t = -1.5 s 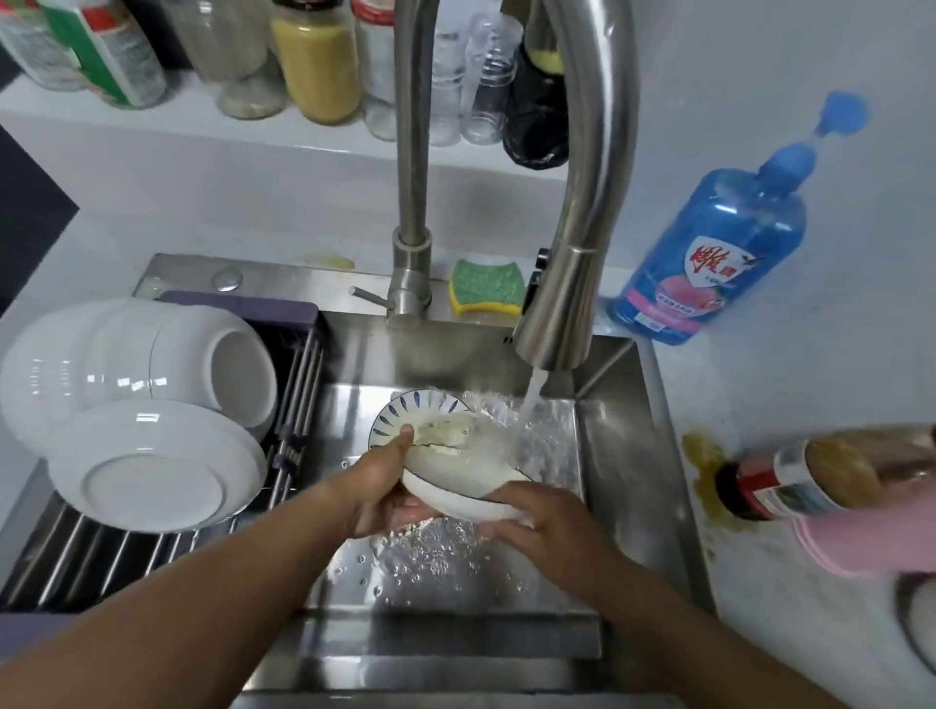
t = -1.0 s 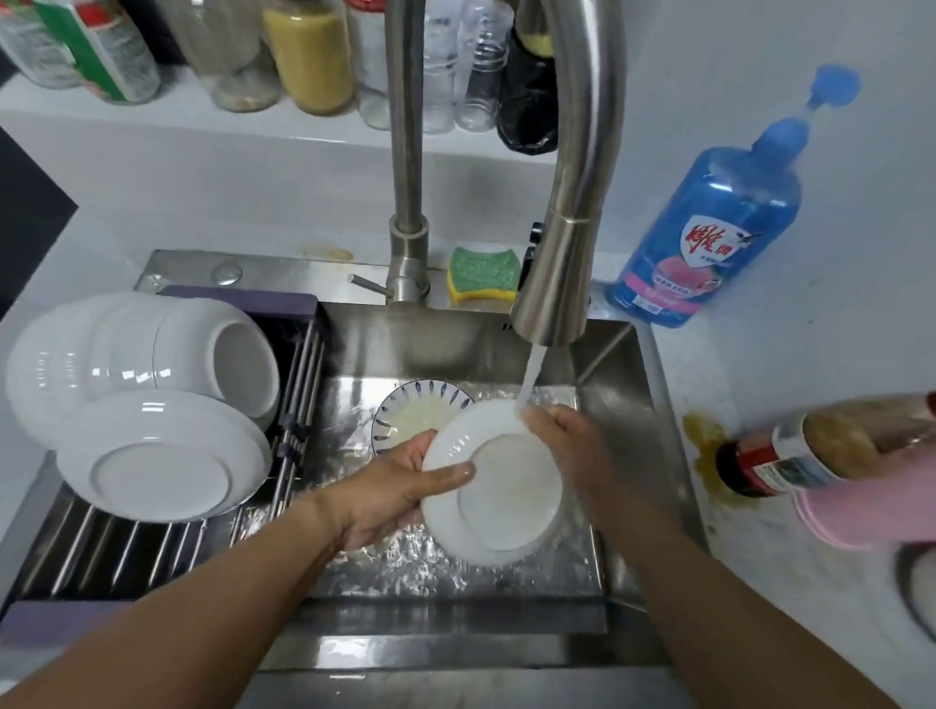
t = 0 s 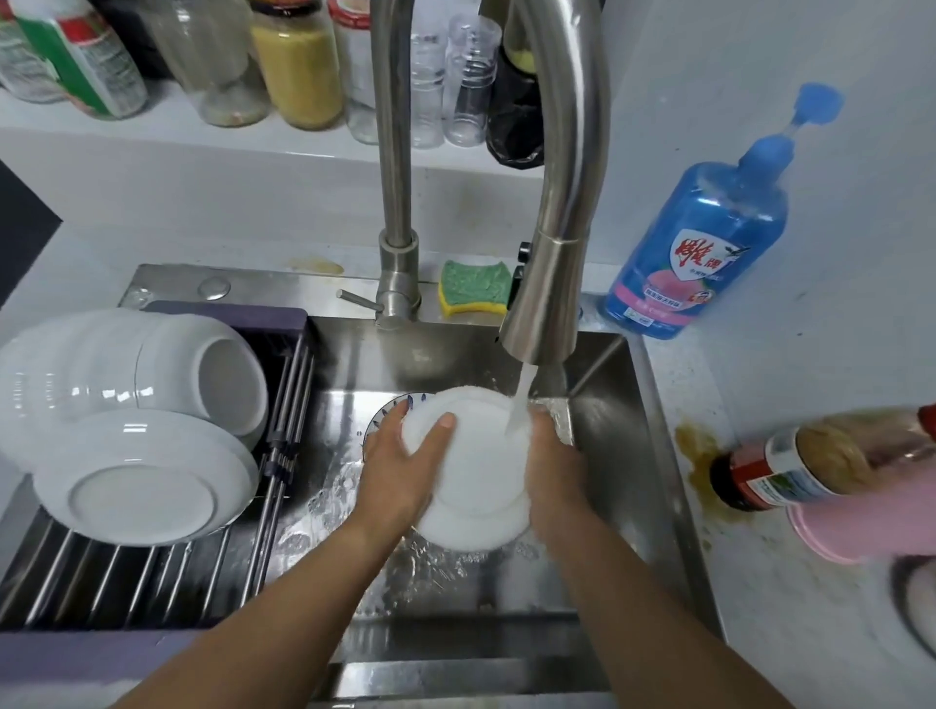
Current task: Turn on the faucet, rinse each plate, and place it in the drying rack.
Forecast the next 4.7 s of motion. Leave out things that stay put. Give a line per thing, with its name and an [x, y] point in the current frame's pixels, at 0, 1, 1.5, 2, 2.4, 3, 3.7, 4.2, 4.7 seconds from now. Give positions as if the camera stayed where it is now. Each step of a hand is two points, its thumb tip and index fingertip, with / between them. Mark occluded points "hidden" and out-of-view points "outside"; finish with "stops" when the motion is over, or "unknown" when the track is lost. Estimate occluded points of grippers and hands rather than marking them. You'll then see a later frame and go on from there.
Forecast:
white ribbed plate with dark rim: [471, 468] [475, 440] [458, 464] [461, 454] [467, 460] [460, 460] [472, 448] [467, 425] [489, 448]
left hand: [445, 409]/[416, 398] [470, 434]/[475, 433] [439, 446]/[454, 453] [434, 414]/[406, 412] [414, 368]/[425, 398] [441, 395]/[469, 444] [430, 435]/[430, 437] [455, 476]/[447, 450] [425, 418]/[467, 439]
right hand: [533, 405]/[522, 445] [548, 434]/[521, 442] [510, 422]/[505, 430] [465, 412]/[477, 422] [466, 408]/[475, 427] [435, 495]/[446, 458] [535, 422]/[527, 436] [508, 435]/[505, 447] [439, 458]/[429, 422]

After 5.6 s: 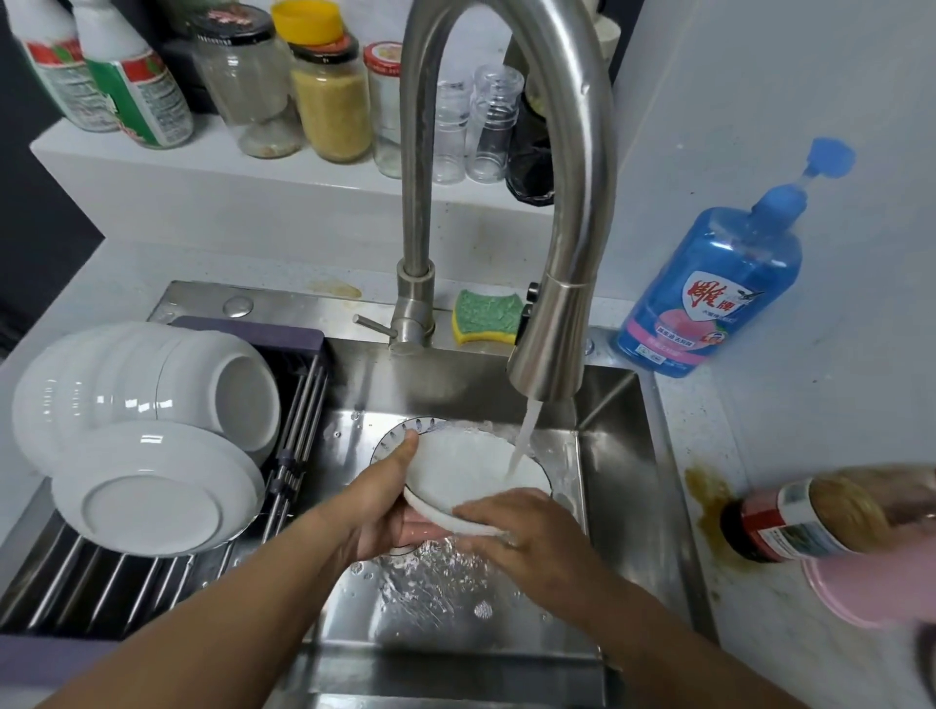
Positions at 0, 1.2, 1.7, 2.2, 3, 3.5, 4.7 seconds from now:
white ribbed plate with dark rim: [475, 481] [471, 453] [335, 449] [148, 495] [166, 513] [158, 515] [150, 516]
white plate with blue petal pattern: [398, 440] [398, 440] [398, 440] [398, 440] [398, 440] [398, 440] [413, 467]
left hand: [418, 429]/[448, 471] [432, 490]/[403, 429] [270, 479]/[236, 400] [55, 524]/[12, 455] [85, 536]/[21, 477] [93, 534]/[21, 461] [376, 464]/[371, 445]
right hand: [456, 542]/[452, 513] [510, 439]/[511, 427] [378, 491]/[415, 443] [170, 521]/[231, 478] [193, 528]/[259, 446] [185, 533]/[266, 429] [443, 448]/[447, 457]

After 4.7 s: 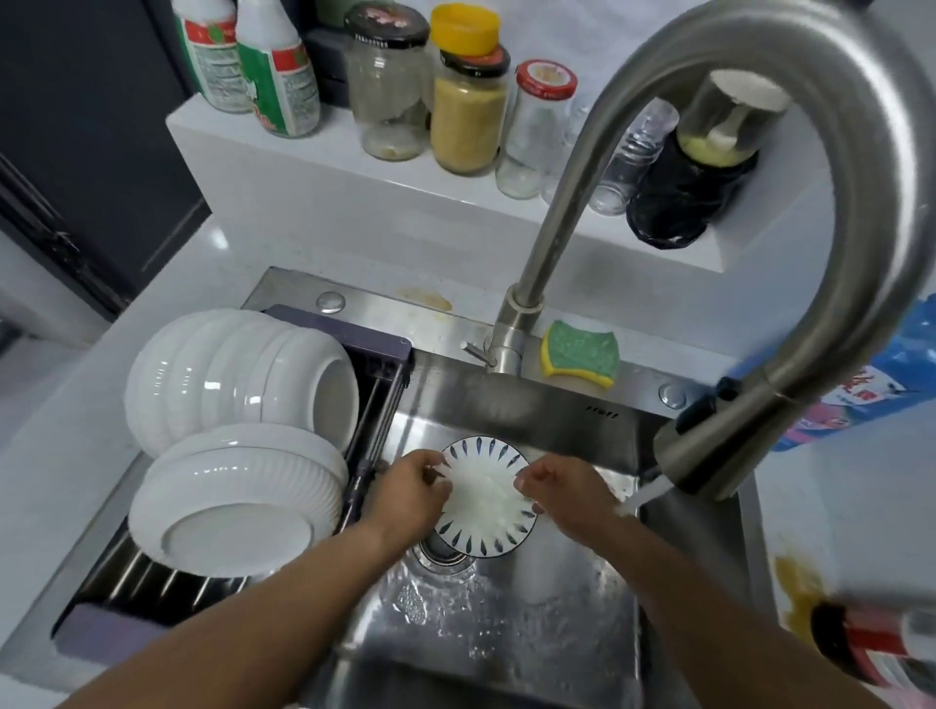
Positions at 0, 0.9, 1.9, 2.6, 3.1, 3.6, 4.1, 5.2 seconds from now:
white plate with blue petal pattern: [483, 497] [491, 503] [518, 525] [577, 533] [579, 561] [593, 559] [594, 544] [580, 555]
left hand: [444, 486]/[439, 464] [435, 526]/[448, 501] [449, 532]/[472, 510] [575, 593]/[584, 549] [587, 590]/[587, 539] [616, 509]/[572, 437] [585, 425]/[561, 436] [553, 432]/[553, 485]
right hand: [517, 484]/[521, 495] [532, 496]/[527, 500] [575, 505]/[572, 512] [628, 477]/[614, 517] [609, 473]/[594, 481] [635, 471]/[618, 486] [606, 463]/[611, 489] [612, 436]/[605, 449]

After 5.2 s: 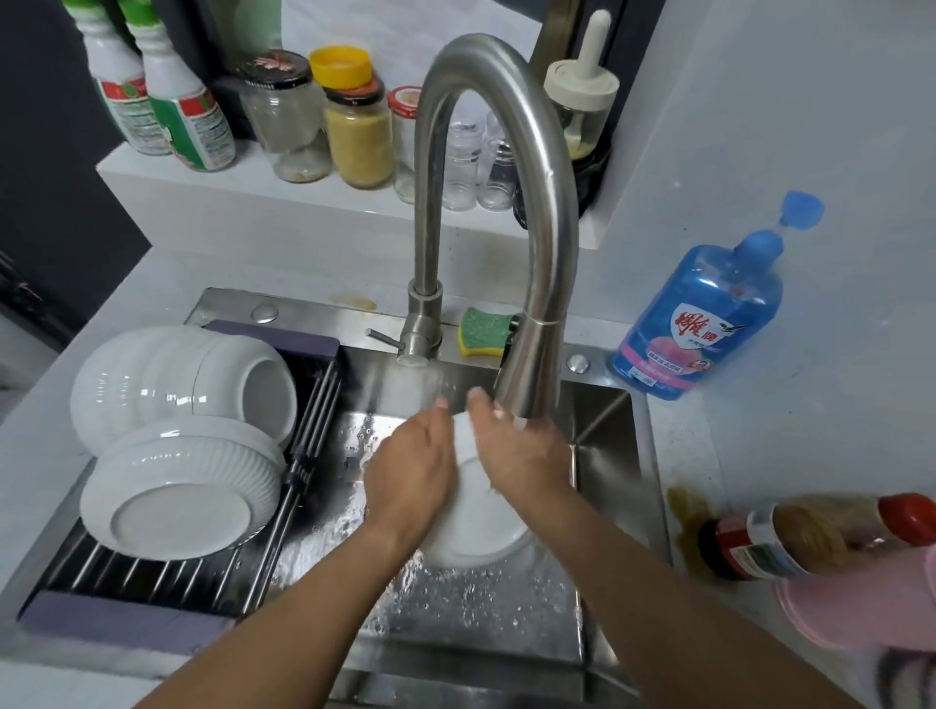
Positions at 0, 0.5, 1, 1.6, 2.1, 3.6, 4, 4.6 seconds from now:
white plate with blue petal pattern: [472, 494] [458, 448] [451, 449] [486, 453] [432, 488] [465, 474] [450, 460] [450, 482]
left hand: [438, 393]/[450, 441] [376, 443]/[408, 446] [402, 405]/[400, 425] [435, 425]/[467, 446] [406, 442]/[432, 479] [408, 441]/[431, 446] [382, 422]/[422, 431] [391, 426]/[428, 449]

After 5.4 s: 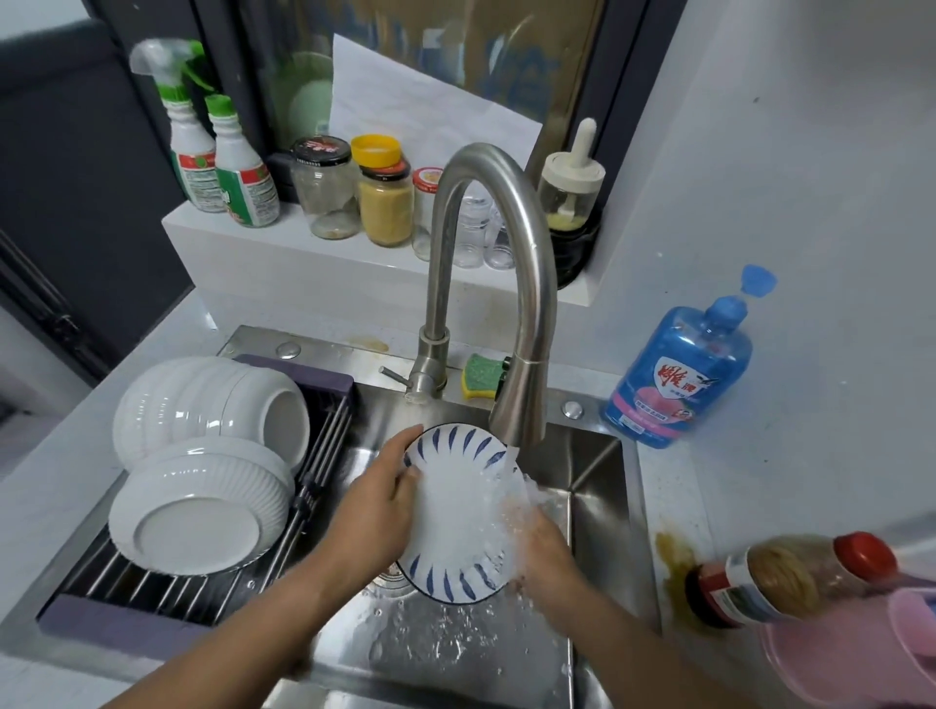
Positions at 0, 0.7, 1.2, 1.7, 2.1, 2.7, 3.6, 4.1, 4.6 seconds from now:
white plate with blue petal pattern: [458, 513] [471, 514] [370, 471] [226, 470] [164, 511] [168, 529] [130, 514] [178, 482] [178, 482]
left hand: [413, 464]/[428, 427] [428, 541]/[439, 531] [316, 468]/[336, 439] [188, 495]/[168, 423] [127, 550]/[105, 488] [138, 566]/[107, 522] [231, 496]/[235, 445] [384, 404]/[368, 409] [399, 369]/[380, 387]
right hand: [508, 504]/[491, 512] [532, 498]/[515, 526] [440, 485]/[449, 460] [291, 488]/[333, 460] [230, 525]/[268, 501] [228, 534]/[264, 512] [311, 576]/[322, 552] [459, 590]/[462, 599] [502, 518]/[499, 528]

